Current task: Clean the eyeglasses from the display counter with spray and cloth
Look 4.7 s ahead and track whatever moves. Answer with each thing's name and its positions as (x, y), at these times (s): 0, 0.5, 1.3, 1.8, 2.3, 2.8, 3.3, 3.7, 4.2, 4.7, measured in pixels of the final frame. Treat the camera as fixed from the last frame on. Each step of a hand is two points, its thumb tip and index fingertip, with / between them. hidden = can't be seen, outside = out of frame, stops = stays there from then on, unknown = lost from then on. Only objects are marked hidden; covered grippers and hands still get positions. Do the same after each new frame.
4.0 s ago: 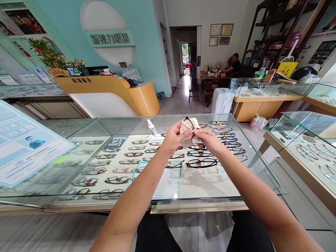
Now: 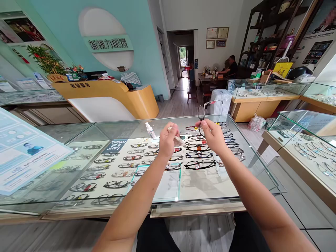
black-framed eyeglasses: (203, 120) (194, 131) (187, 77) (191, 73) (194, 70) (194, 73) stops
beige cleaning cloth: (176, 137) (179, 138) (149, 99) (150, 96) (153, 95) (156, 97) stops
left hand: (177, 124)/(178, 133) (194, 137)/(185, 120) (182, 91)/(147, 67) (182, 86)/(153, 65) (179, 86)/(161, 63) (181, 86)/(167, 68) (180, 85)/(168, 68) stops
right hand: (202, 121)/(195, 128) (198, 132)/(199, 144) (213, 101)/(223, 65) (215, 87)/(225, 56) (219, 84)/(226, 55) (215, 86)/(224, 62) (217, 86)/(220, 62) (216, 86)/(220, 63) stops

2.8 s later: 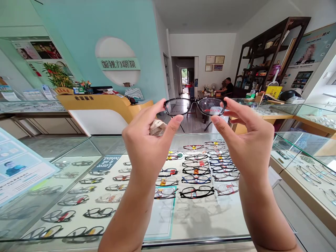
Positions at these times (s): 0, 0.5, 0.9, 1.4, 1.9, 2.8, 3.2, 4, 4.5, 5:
right hand: (215, 118)/(222, 98) (217, 119)/(219, 99) (216, 119)/(219, 99) (216, 119)/(219, 100) (216, 119)/(218, 101) (216, 119)/(217, 101) (216, 119)/(218, 101) (218, 119)/(222, 96) (215, 117)/(215, 97) (211, 118)/(210, 101)

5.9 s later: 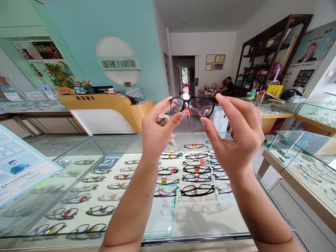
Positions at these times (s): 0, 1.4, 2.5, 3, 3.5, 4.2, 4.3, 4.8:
left hand: (185, 112)/(173, 98) (186, 114)/(163, 101) (185, 109)/(169, 95) (185, 114)/(154, 94) (188, 121)/(157, 98) (185, 118)/(159, 96) (185, 117)/(160, 96) (189, 114)/(168, 98)
right hand: (208, 118)/(210, 92) (210, 117)/(209, 99) (212, 119)/(212, 88) (213, 116)/(214, 91) (222, 110)/(217, 94) (229, 105)/(222, 99) stops

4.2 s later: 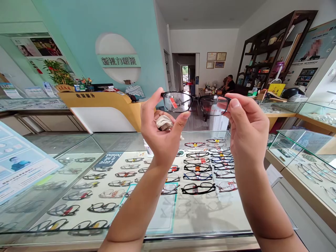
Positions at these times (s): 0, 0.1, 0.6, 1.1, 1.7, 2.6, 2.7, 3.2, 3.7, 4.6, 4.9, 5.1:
black-framed eyeglasses: (195, 103) (195, 103) (196, 103) (194, 105) (190, 104) (185, 110) (184, 112) (175, 122) (174, 161) (171, 162) stops
beige cleaning cloth: (164, 123) (164, 123) (168, 123) (164, 125) (171, 128) (184, 142) (185, 144) (150, 133) (150, 148) (150, 164) (152, 161) (165, 167)
dark red eyeglasses with yellow tag: (171, 154) (171, 154) (171, 154) (171, 154) (171, 154) (171, 154) (171, 154) (171, 154) (171, 154) (171, 152) (176, 136) (190, 138)
left hand: (188, 115)/(161, 92) (188, 114)/(162, 92) (192, 111)/(170, 95) (189, 110)/(165, 98) (182, 105)/(167, 93) (188, 105)/(195, 124) (189, 107)/(193, 126) (159, 123)/(158, 129) (159, 147)/(157, 153) (161, 153)/(158, 153) (163, 143)/(162, 144) (175, 146)/(173, 147)
right hand: (233, 102)/(226, 96) (233, 102)/(225, 97) (232, 102)/(224, 98) (228, 103)/(223, 102) (222, 106)/(220, 105) (194, 127)/(192, 124) (193, 129)/(191, 127) (183, 136)/(182, 135) (171, 161)/(171, 161) (172, 159)/(174, 161) (186, 150)/(188, 155) (185, 146)/(188, 150)

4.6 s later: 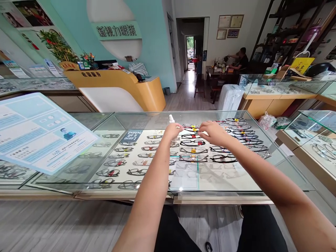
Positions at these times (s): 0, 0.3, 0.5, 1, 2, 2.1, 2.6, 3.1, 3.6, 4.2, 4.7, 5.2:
beige cleaning cloth: (175, 138) (180, 134) (196, 139) (197, 145) (195, 141) (196, 141) (198, 143) (199, 141) (199, 140) (199, 143) (177, 132) (177, 133)
dark red eyeglasses with yellow tag: (191, 129) (199, 113) (216, 114) (219, 114) (206, 121) (206, 122) (209, 123) (206, 120) (204, 117) (211, 121) (217, 119) (218, 118)
left hand: (184, 128)/(181, 129) (190, 118)/(186, 120) (206, 120)/(200, 122) (215, 131)/(210, 131) (210, 128)/(206, 125) (210, 128)/(206, 125) (213, 132)/(209, 129) (212, 127)/(207, 125) (212, 127)/(205, 123) (215, 134)/(204, 124) (177, 114)/(167, 116) (178, 119)/(173, 120)
right hand: (198, 133)/(199, 135) (216, 123)/(216, 129) (217, 119)/(216, 124) (222, 116)/(222, 123) (220, 120)/(217, 121) (226, 117)/(223, 114) (212, 123)/(222, 111) (219, 127)/(220, 111) (213, 126)/(210, 121) (210, 127)/(208, 132) (217, 120)/(214, 127) (218, 120)/(212, 124)

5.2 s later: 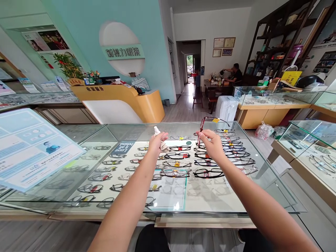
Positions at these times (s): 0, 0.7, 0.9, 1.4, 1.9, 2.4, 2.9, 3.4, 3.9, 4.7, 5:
beige cleaning cloth: (164, 146) (172, 147) (176, 150) (176, 149) (177, 148) (174, 148) (155, 146) (156, 137) (151, 138) (191, 136) (191, 138)
dark red eyeglasses with yellow tag: (202, 130) (204, 129) (201, 131) (191, 138) (191, 139) (198, 133) (204, 129) (204, 129) (205, 128) (206, 129) (204, 131)
small white spray bottle: (158, 134) (169, 133) (173, 135) (175, 137) (179, 139) (174, 136) (155, 132) (159, 135) stops
left hand: (165, 132)/(160, 133) (174, 127)/(173, 132) (177, 132)/(176, 135) (172, 127)/(180, 140) (180, 132)/(181, 142) (175, 130)/(178, 137) (159, 130)/(157, 133) (161, 133)/(158, 134) (146, 127)/(145, 125) (189, 124)/(186, 123) (189, 125)/(186, 124)
right hand: (199, 133)/(196, 137) (202, 130)/(198, 133) (199, 133)/(194, 136) (190, 140)/(186, 144) (191, 140)/(186, 145) (198, 133)/(192, 135) (204, 128)/(198, 129) stops

